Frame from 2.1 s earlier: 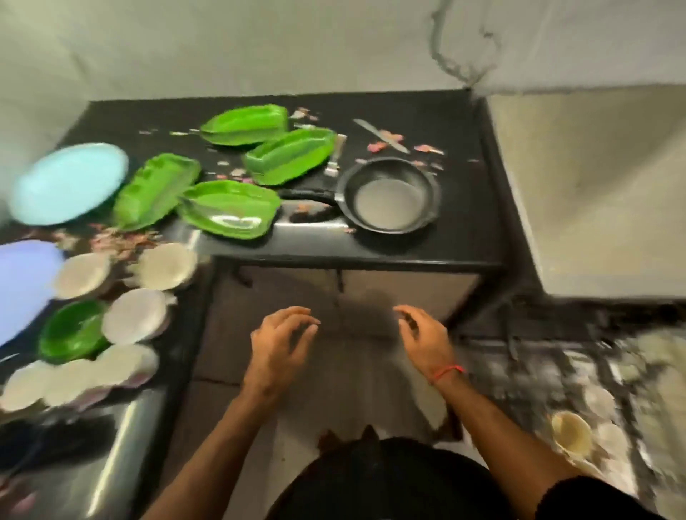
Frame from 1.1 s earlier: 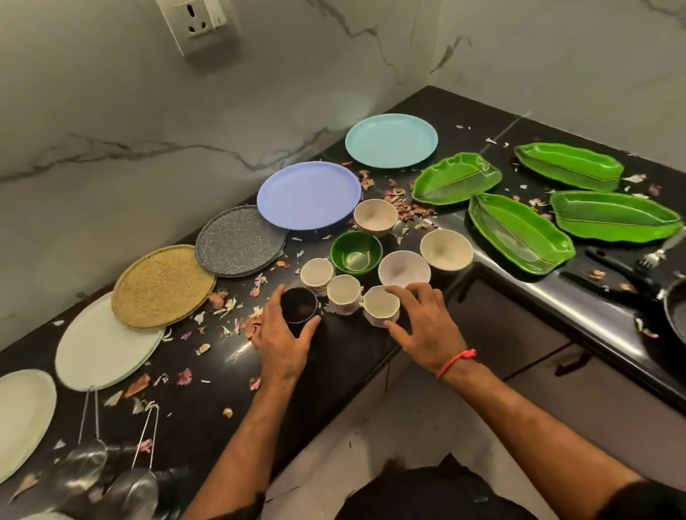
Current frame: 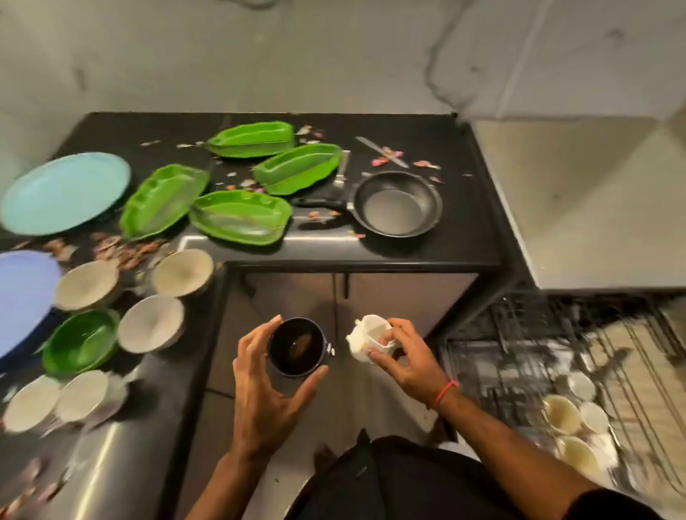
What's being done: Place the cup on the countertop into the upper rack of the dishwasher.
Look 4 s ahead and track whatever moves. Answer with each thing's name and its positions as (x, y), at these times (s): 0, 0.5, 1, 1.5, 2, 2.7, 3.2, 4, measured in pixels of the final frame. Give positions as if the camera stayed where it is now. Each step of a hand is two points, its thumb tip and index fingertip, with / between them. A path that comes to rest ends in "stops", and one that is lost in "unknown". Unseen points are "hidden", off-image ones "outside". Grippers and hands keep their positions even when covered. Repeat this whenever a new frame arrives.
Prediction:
black cup: (297, 347) (552, 343) (566, 366) (543, 381) (532, 371) stops
small white cup: (370, 337) (596, 358) (631, 368) (566, 321) (556, 332) (558, 335) (553, 331) (553, 331)
left hand: (323, 370)/(278, 317) (567, 369)/(567, 316) (561, 380)/(581, 347) (538, 392)/(554, 360) (548, 339)/(547, 334) (555, 343)/(552, 340) (548, 342)/(560, 331) (516, 320)/(512, 319)
right hand: (372, 354)/(381, 349) (597, 359)/(603, 367) (619, 368)/(630, 376) (564, 328)/(567, 327) (559, 343)/(562, 334) (568, 375)/(565, 368) (599, 382)/(592, 367) (549, 330)/(537, 322)

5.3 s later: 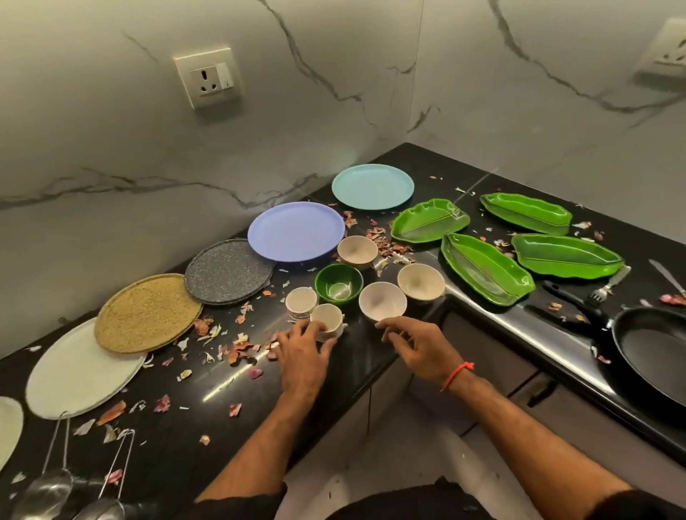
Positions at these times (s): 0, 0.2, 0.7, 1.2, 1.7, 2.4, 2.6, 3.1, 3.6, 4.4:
small white cup: (326, 319) (340, 334) (554, 406) outside outside outside outside outside stops
left hand: (333, 339)/(324, 327) (346, 349)/(342, 339) (536, 425)/(543, 354) outside outside outside outside outside outside (318, 321)/(304, 301)
right hand: (392, 337)/(378, 325) (403, 346)/(392, 325) (543, 426)/(561, 376) outside outside outside outside outside outside (419, 357)/(406, 341)

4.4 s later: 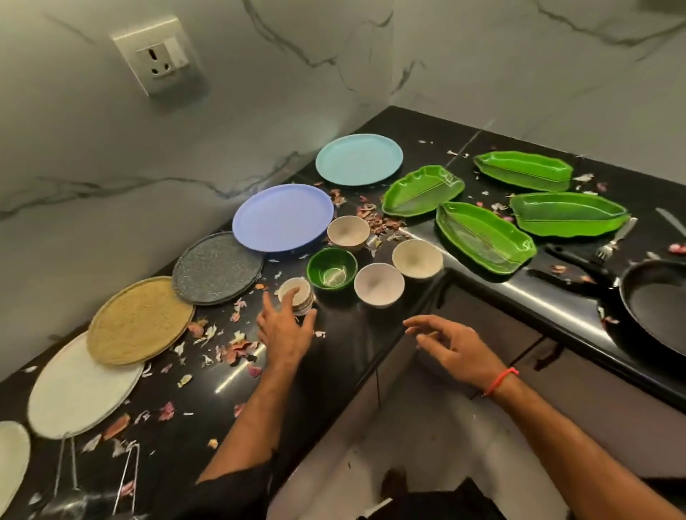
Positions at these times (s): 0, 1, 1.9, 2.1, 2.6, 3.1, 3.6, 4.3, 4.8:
small white cup: (295, 294) outside outside outside hidden hidden hidden hidden outside
left hand: (313, 311)/(297, 292) outside outside outside outside outside outside outside outside
right hand: (420, 341)/(405, 326) outside outside outside outside outside outside outside outside

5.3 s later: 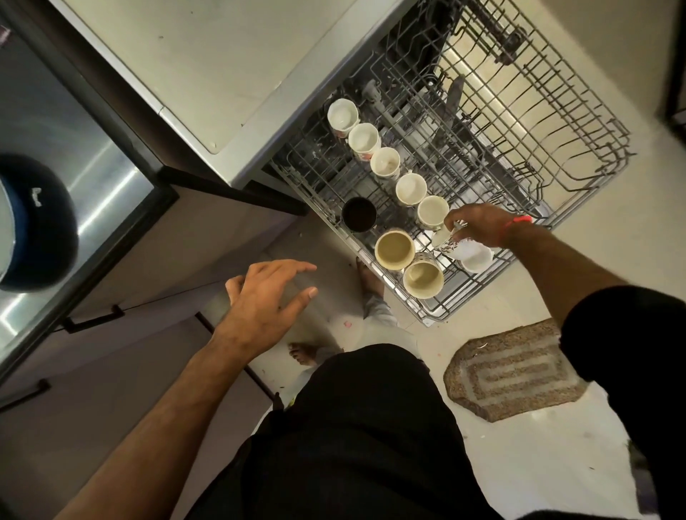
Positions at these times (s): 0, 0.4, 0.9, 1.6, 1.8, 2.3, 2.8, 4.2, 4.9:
white bowl with red pattern: hidden hidden hidden hidden outside outside outside (456, 183) (514, 165)
left hand: (312, 287)/(314, 265) (302, 286)/(304, 264) (318, 288)/(321, 266) (267, 301)/(269, 277) (199, 339)/(194, 315) outside outside (288, 267)/(304, 238) (383, 205)/(378, 189)
right hand: (456, 240)/(452, 234) (463, 246)/(464, 237) (454, 262)/(462, 252) (399, 234)/(400, 236) (302, 262)/(305, 263) (9, 460)/outside outside (458, 197)/(468, 183) (516, 181)/(514, 169)

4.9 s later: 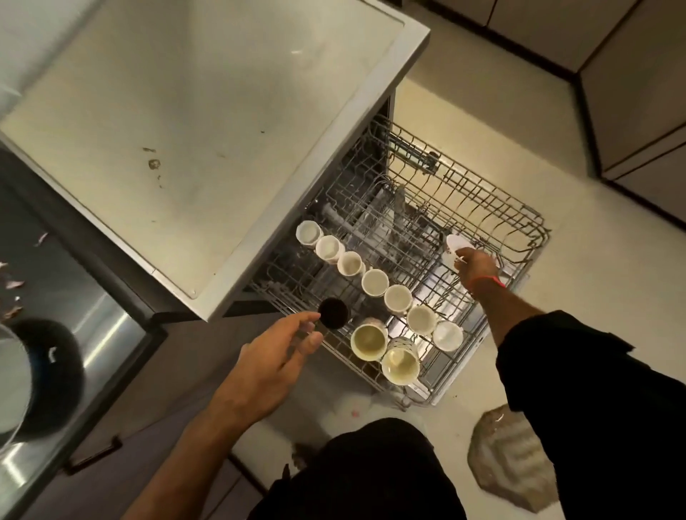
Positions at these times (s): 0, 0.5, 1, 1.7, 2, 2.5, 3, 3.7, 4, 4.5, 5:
white bowl with red pattern: (459, 250) (481, 273) stops
green bowl: outside outside outside outside outside outside outside (424, 257) (426, 241) (425, 242) (441, 242)
left hand: (316, 333)/(320, 313) (271, 379)/(281, 347) outside/(71, 517) outside outside outside outside (248, 342)/(266, 326) (260, 324)/(281, 320) (236, 339)/(255, 328) (86, 482)/(84, 487)
right hand: (461, 266)/(457, 255) (429, 268)/(425, 258) (179, 415)/(161, 418) outside outside outside outside (418, 283)/(421, 258) (430, 252)/(434, 237) (414, 254)/(415, 235) (214, 394)/(205, 390)

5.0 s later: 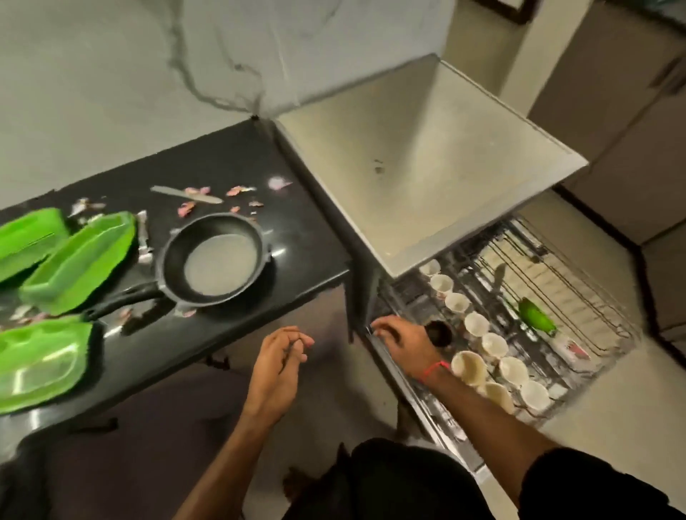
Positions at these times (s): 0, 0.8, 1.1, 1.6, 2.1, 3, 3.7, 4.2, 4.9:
cream bowl with black pattern: outside outside outside (101, 420) (456, 296) (516, 273) (523, 274) hidden hidden
left hand: (299, 343)/(312, 340) outside outside (90, 430)/(100, 408) (393, 302)/(386, 288) (462, 268)/(457, 279) (413, 291)/(423, 281) (162, 390)/(173, 390) outside
right hand: (384, 331)/(374, 327) (10, 489)/outside (36, 462)/(0, 461) (141, 429)/(137, 371) (450, 320)/(460, 292) (514, 286)/(516, 276) (466, 303)/(460, 296) (242, 351)/(228, 351) outside

